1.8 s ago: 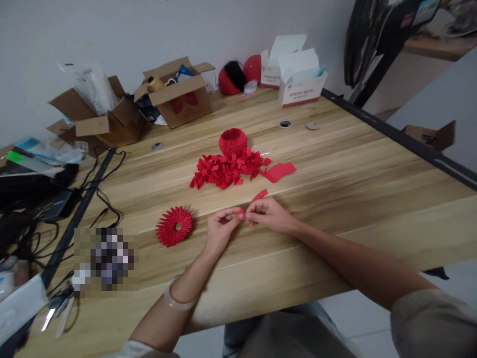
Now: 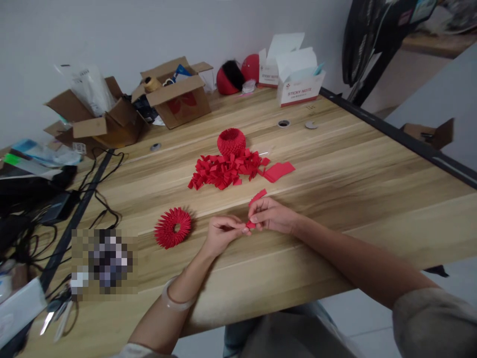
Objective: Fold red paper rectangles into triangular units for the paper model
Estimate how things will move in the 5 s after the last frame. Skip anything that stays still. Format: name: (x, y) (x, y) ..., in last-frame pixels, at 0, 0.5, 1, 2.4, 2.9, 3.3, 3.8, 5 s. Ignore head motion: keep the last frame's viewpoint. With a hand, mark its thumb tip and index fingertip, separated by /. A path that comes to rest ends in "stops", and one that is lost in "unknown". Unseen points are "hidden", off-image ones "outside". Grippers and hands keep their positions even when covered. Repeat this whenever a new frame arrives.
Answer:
small folded red paper unit: (250, 226) (249, 222) (243, 222) (238, 209) (233, 205) (233, 204) (236, 206) (242, 210)
strip of nested red paper units: (259, 195) (259, 195) (259, 195) (254, 205) (253, 211) stops
left hand: (250, 231)/(247, 231) (250, 226)/(247, 224) (248, 224)/(240, 225) (238, 212)/(238, 207) (234, 209)/(232, 204) (235, 209)/(232, 204) (236, 210)/(235, 205) (242, 214)/(241, 210)
right hand: (251, 221)/(251, 218) (250, 220)/(249, 213) (245, 221)/(249, 217) (253, 201)/(249, 199) (256, 204)/(247, 206) (251, 213)/(253, 214) (249, 209)/(245, 208) (248, 212)/(243, 212)

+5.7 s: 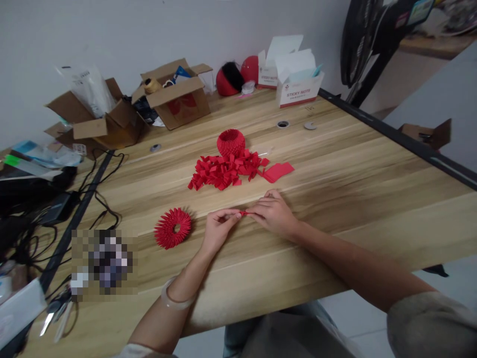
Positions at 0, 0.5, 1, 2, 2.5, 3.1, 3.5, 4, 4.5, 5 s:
strip of nested red paper units: (249, 213) (249, 212) (249, 212) (254, 223) (252, 214) hidden hidden hidden hidden hidden
red paper rectangle: (265, 175) (265, 175) (265, 175) (263, 177) (251, 190) (241, 211) stops
left hand: (243, 215)/(242, 212) (245, 218)/(243, 215) (234, 208)/(238, 209) (243, 215)/(242, 215) (237, 211)/(233, 205) (241, 215)/(240, 211) (239, 214)/(232, 204) (240, 215)/(238, 209) stops
right hand: (247, 213)/(247, 215) (247, 214)/(251, 219) (246, 213)/(249, 211) (258, 191)/(255, 182) (257, 196)/(252, 199) (248, 215)/(240, 216) (249, 217)/(239, 218) (244, 216)/(248, 215) stops

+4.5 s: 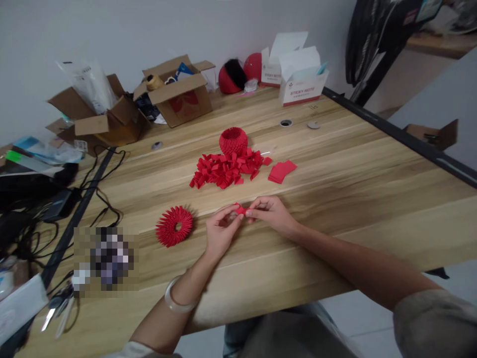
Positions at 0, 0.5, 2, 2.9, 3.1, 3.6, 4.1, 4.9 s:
left hand: (242, 217)/(240, 206) (244, 216)/(241, 207) (246, 218)/(231, 217) (242, 216)/(233, 217) (242, 216)/(233, 217) (242, 214)/(232, 217) (243, 216)/(232, 220) (245, 217)/(238, 218)
right hand: (245, 213)/(250, 214) (245, 214)/(250, 214) (245, 218)/(243, 211) (250, 224)/(241, 227) (252, 222)/(243, 227) (252, 222)/(242, 226) (248, 224)/(243, 221) (245, 220)/(247, 220)

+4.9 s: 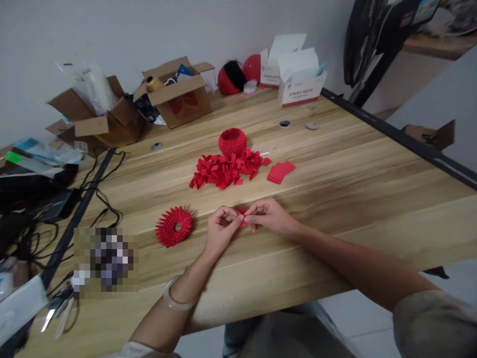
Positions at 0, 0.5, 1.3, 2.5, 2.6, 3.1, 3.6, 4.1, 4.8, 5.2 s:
red paper rectangle: (243, 217) (242, 216) (242, 215) (240, 207) (240, 207) (241, 210) stops
right hand: (244, 220)/(246, 220) (243, 220)/(246, 221) (244, 220)/(248, 222) (248, 214)/(245, 210) (248, 214)/(245, 212) (246, 218)/(246, 219) (246, 221)/(249, 222) (245, 216)/(247, 219) (248, 222)/(245, 227) (247, 213)/(246, 217)

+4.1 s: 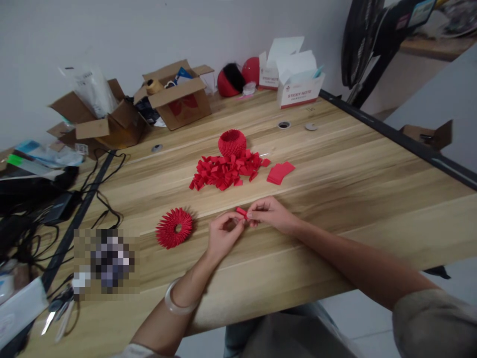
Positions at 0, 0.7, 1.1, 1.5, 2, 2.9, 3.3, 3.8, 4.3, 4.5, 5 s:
red paper rectangle: (241, 213) (241, 213) (242, 212) (242, 213) (243, 213) (243, 214) (246, 218) stops
right hand: (245, 217)/(247, 220) (248, 223)/(245, 228) (247, 214)/(246, 218) (246, 221)/(248, 224) (247, 223)/(248, 224) (246, 219)/(248, 215) (249, 216)/(247, 219) (248, 218)/(249, 219) (248, 221)/(252, 215) (248, 222)/(252, 216) (249, 222)/(256, 214)

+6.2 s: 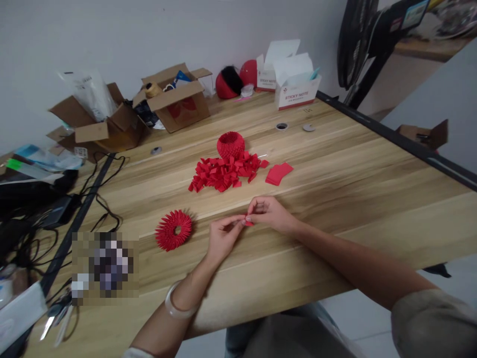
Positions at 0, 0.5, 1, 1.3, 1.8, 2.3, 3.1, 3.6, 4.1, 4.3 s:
red paper rectangle: (248, 223) (242, 218) (246, 221) (246, 224) (243, 218) (242, 214) (224, 204) (231, 205) (236, 209) (237, 210)
left hand: (247, 222)/(247, 218) (243, 218)/(237, 214) (246, 223)/(244, 221) (246, 225)/(240, 224) (245, 221)/(240, 222) (242, 218)/(238, 216) (226, 208)/(223, 204) (232, 210)/(228, 205) (238, 213)/(234, 208) (238, 215)/(235, 209)
right hand: (245, 221)/(251, 215) (244, 224)/(249, 218) (245, 221)/(249, 216) (247, 224)/(248, 217) (246, 226)/(248, 218) (244, 219)/(244, 217) (248, 219)/(240, 218) (249, 214)/(240, 211) stops

